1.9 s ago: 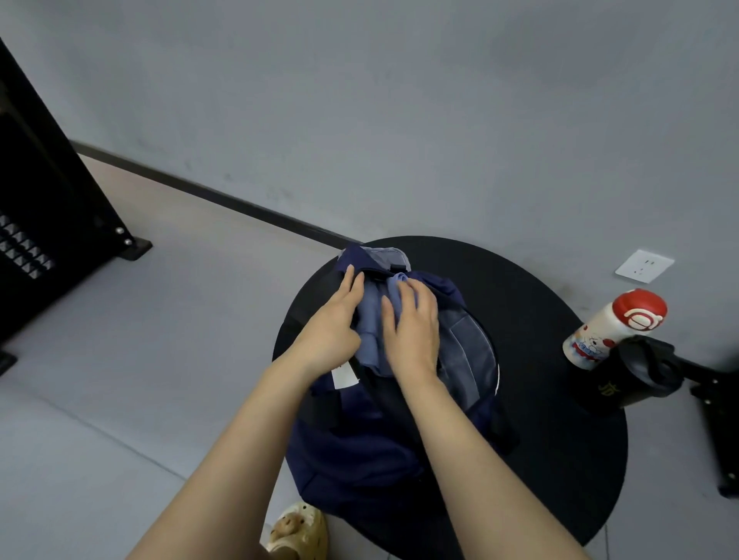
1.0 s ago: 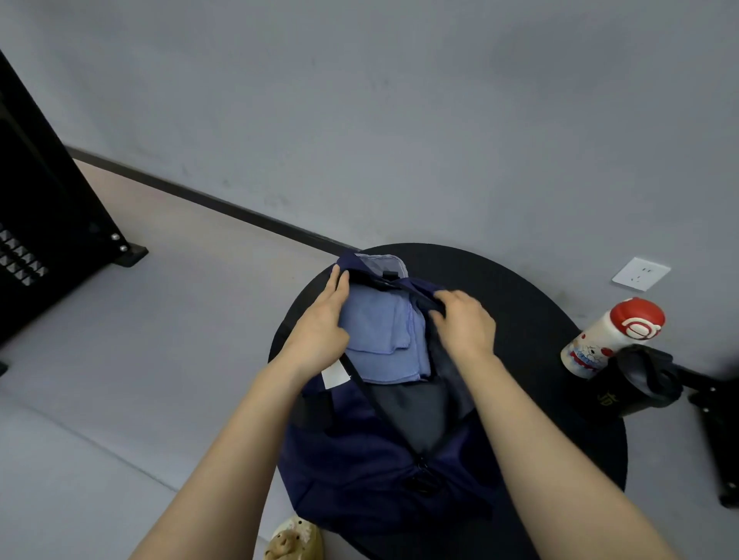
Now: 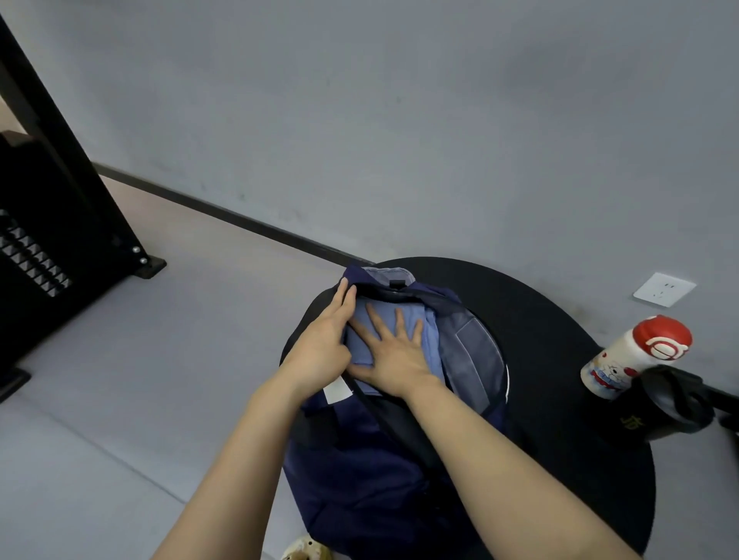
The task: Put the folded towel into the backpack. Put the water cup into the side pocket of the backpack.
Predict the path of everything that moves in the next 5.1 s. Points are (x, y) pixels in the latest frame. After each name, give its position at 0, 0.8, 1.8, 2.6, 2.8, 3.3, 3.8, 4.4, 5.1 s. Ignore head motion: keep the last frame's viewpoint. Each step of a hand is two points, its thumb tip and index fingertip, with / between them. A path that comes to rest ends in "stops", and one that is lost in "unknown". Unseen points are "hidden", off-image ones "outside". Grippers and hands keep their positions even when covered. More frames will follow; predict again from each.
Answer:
navy duffel bag: (390, 425) (397, 427) (395, 410) (395, 410) (392, 412) (380, 412) (373, 394) (369, 396) (346, 406)
folded blue towel: (393, 341) (400, 349) (423, 387) hidden hidden hidden hidden hidden hidden
left hand: (329, 350)/(351, 286) (353, 355)/(374, 294) (399, 357)/(395, 316) (431, 381)/(389, 338) (428, 388)/(389, 341) (412, 401)/(398, 347) (370, 385)/(400, 341) (427, 378)/(410, 336) (391, 408)/(410, 364)
right hand: (342, 362)/(350, 314) (364, 346)/(386, 309) (429, 342)/(427, 352) (433, 333)/(428, 309) (402, 327)/(390, 298) (409, 335)/(405, 309) (438, 369)/(452, 342) (440, 356)/(454, 318) (445, 397)/(454, 351)

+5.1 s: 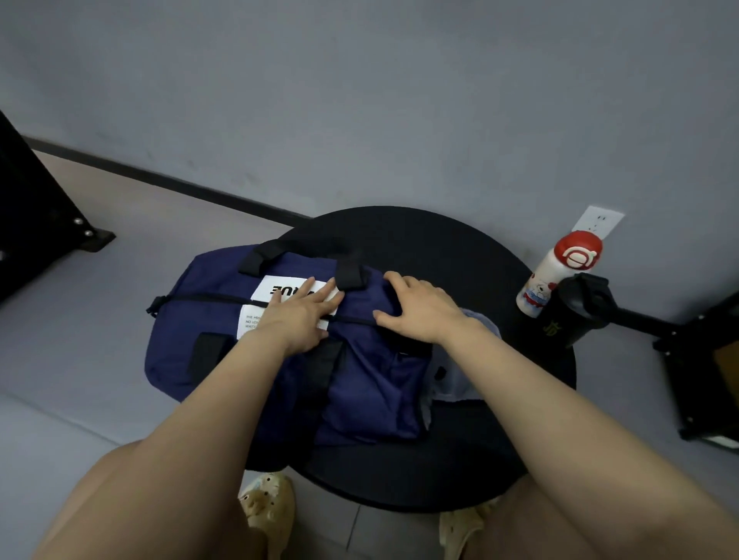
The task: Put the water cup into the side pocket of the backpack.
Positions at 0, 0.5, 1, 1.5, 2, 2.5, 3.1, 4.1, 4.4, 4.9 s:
navy duffel bag: (294, 344) (286, 339) (276, 337) (276, 337) (276, 337) (285, 336) (278, 331) (271, 339) stops
black shaker bottle: (570, 313) (570, 313) (565, 320) (568, 312) (508, 319) (475, 323) (454, 300) (412, 330) (418, 334) (416, 337)
left hand: (324, 328)/(342, 287) (371, 297)/(364, 268) (535, 299)/(526, 259) (566, 321)/(575, 289) (535, 340)/(513, 273) (447, 353)/(432, 306) (396, 287)/(389, 283) (386, 296)/(393, 287) (443, 357)/(445, 293) (431, 354)/(444, 293)
right hand: (373, 311)/(385, 273) (438, 308)/(448, 275) (551, 260)/(572, 241) (555, 304)/(590, 278) (514, 318)/(532, 266) (471, 324)/(494, 275) (455, 313)/(482, 259) (415, 355)/(421, 288) (424, 361)/(422, 293) (430, 341)/(436, 308)

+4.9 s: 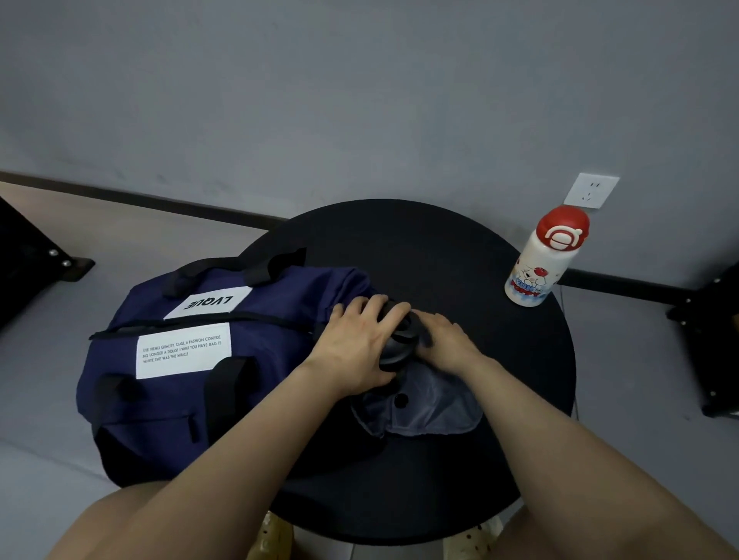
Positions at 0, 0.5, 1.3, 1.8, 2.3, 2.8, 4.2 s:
black shaker bottle: (393, 343) (386, 337) (380, 336) (365, 333) (360, 331) (353, 327) (394, 322)
left hand: (399, 367)/(407, 297) (389, 358)/(394, 286) (389, 362)/(388, 290) (398, 386)/(425, 349) (386, 382)/(407, 353) (378, 377)/(402, 353) (312, 311)/(324, 285)
right hand: (406, 347)/(412, 309) (418, 343)/(419, 342) (385, 370)/(393, 320) (458, 357)/(491, 337) (486, 364)/(495, 362) (491, 371)/(500, 369) (387, 339)/(416, 290)

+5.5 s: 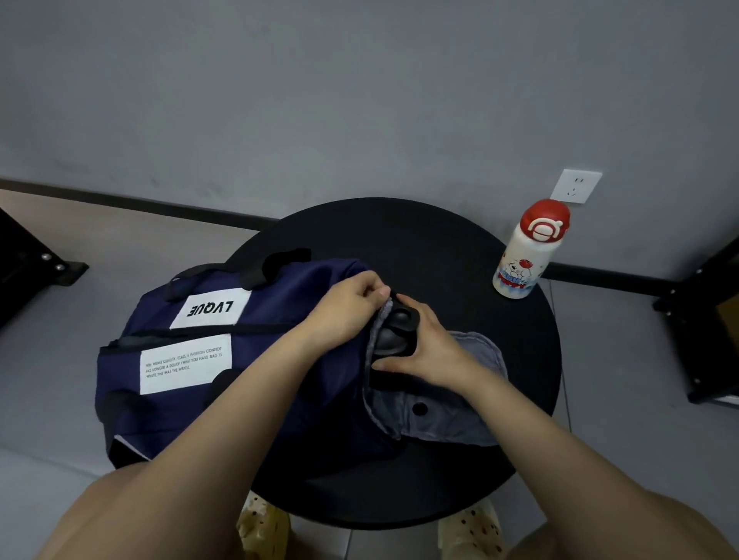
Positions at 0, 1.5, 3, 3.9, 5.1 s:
black shaker bottle: (393, 337) (396, 324) (387, 318) (405, 320) (379, 314)
left hand: (387, 285)/(384, 304) (403, 333)/(391, 274) (392, 333)/(402, 272) (405, 319)/(410, 270) (372, 330)/(412, 279)
right hand: (372, 366)/(395, 292) (386, 351)/(394, 305) (393, 364)/(412, 372) (515, 261)/(568, 239) (510, 239)/(563, 211)

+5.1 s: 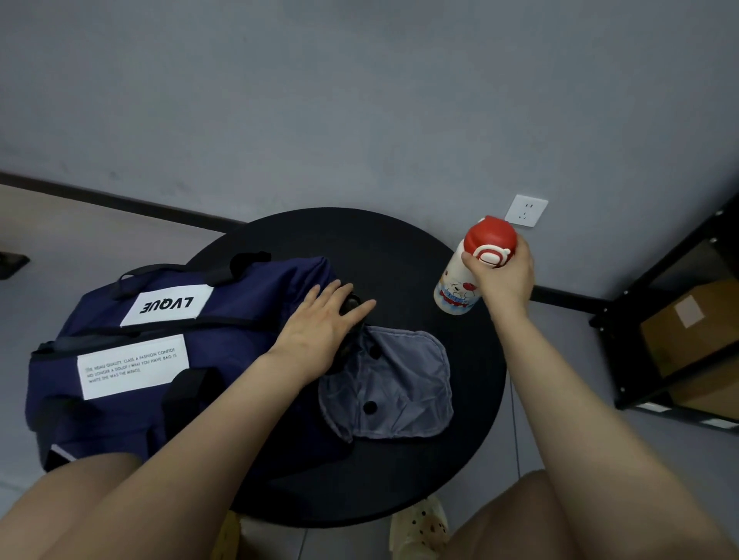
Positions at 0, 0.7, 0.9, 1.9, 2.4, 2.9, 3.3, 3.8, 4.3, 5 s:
black shaker bottle: (349, 314) (349, 314) (349, 314) (349, 314) (349, 314) (349, 314) (349, 314) (351, 317) (348, 320) (349, 331)
white bottle with red lid: (471, 268) (374, 370) (357, 378) (329, 378) (328, 373) (333, 367) (338, 363) stops
left hand: (334, 333)/(374, 286) (317, 363)/(337, 355) (320, 391)/(331, 379) (284, 376)/(291, 381) (303, 379)/(305, 385) (324, 378)/(339, 375) (316, 317)/(308, 284) (336, 299)/(326, 268) (339, 289)/(331, 293) (352, 285)/(349, 295)
right hand: (464, 253)/(509, 232) (369, 372)/(381, 310) (356, 388)/(364, 321) (328, 392)/(333, 337) (321, 385)/(323, 336) (335, 381)/(320, 345) (370, 331)/(367, 332) (350, 293)/(347, 291) (355, 296)/(350, 306) (343, 308)/(334, 316)

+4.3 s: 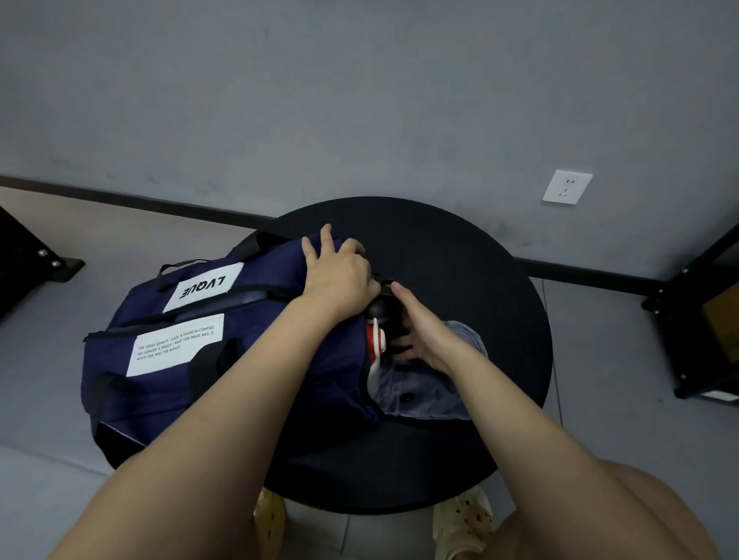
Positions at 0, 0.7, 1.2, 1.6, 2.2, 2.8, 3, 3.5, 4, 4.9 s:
navy duffel bag: (229, 346) (228, 346) (225, 347) (229, 354) (274, 341) (330, 336) (329, 342) (352, 338) (357, 340) (338, 345)
left hand: (374, 276)/(366, 281) (387, 272)/(384, 282) (360, 289)/(370, 267) (357, 320)/(354, 280) (422, 300)/(415, 265) (458, 297)/(452, 262) (391, 293)/(394, 252) (178, 323)/(191, 308) (182, 338)/(181, 340) (156, 304)/(158, 315)
right hand: (390, 283)/(385, 294) (378, 296)/(369, 304) (366, 280)/(372, 308) (372, 289)/(375, 305) (434, 271)/(428, 288) (477, 263)/(490, 248) (404, 272)/(409, 242) (246, 335)/(240, 298) (229, 342)/(226, 312) (170, 315)/(182, 315)

